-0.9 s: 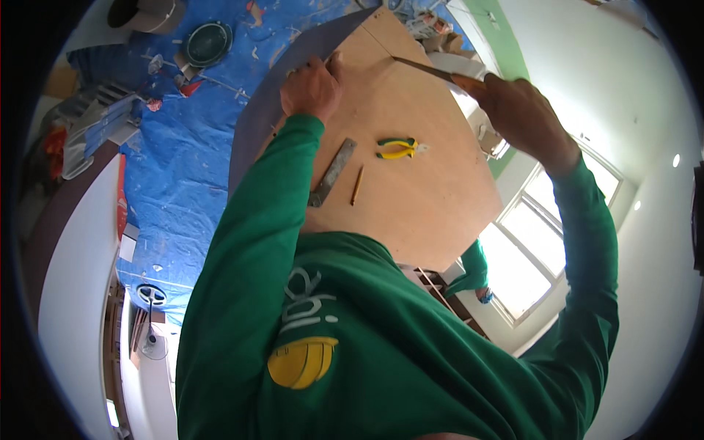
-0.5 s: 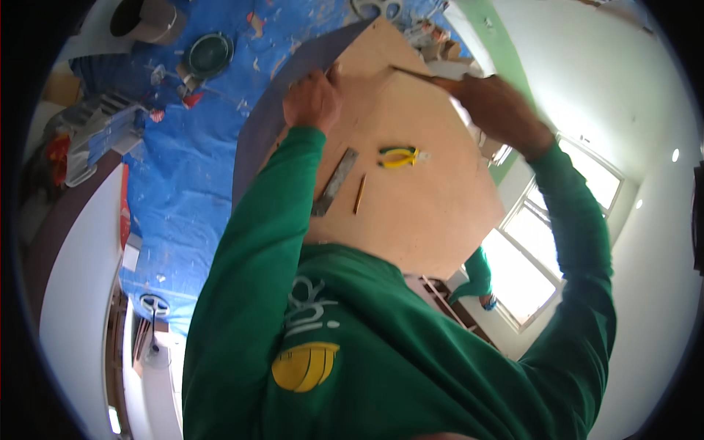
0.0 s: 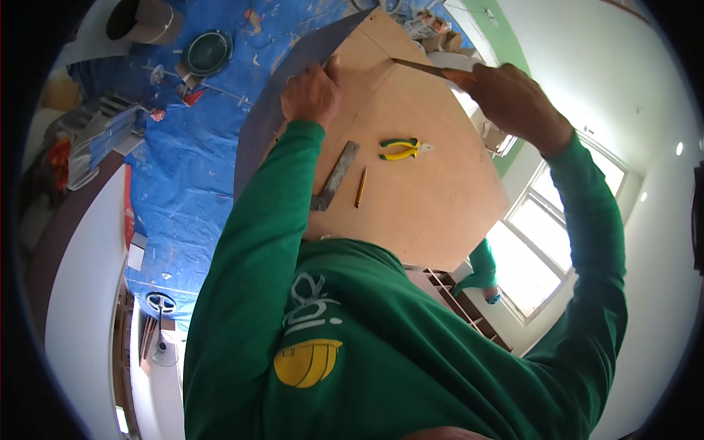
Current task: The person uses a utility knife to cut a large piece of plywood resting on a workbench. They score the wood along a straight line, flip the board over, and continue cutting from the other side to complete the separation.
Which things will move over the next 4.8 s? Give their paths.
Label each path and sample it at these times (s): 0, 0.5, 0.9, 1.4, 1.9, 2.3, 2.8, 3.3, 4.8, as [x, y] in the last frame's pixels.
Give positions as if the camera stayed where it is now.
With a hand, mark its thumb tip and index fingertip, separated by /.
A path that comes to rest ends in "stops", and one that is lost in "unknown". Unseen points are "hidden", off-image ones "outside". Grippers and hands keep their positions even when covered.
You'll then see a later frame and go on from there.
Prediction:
hand saw with orange handle: [442, 73] [441, 73] [453, 74] [519, 102] [466, 130] [463, 134] [461, 130] [446, 105] [413, 87]
right hand: [460, 91]/[448, 73] [466, 86]/[445, 72] [484, 85]/[467, 74] [537, 125]/[521, 103] [501, 153]/[494, 142] [495, 155]/[497, 150] [499, 152]/[494, 149] [481, 127]/[482, 134] [433, 107]/[434, 103]

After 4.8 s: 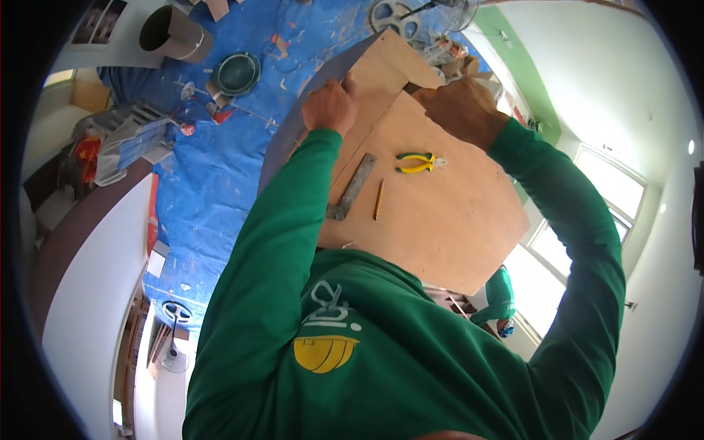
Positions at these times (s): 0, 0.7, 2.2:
hand saw with orange handle: [418, 92] [457, 97] [494, 195]
left hand: [350, 78]/[331, 92] [348, 78]/[331, 94] [312, 72]/[304, 77]
right hand: [439, 109]/[439, 106] [498, 133]/[507, 138] [487, 227]/[493, 220]

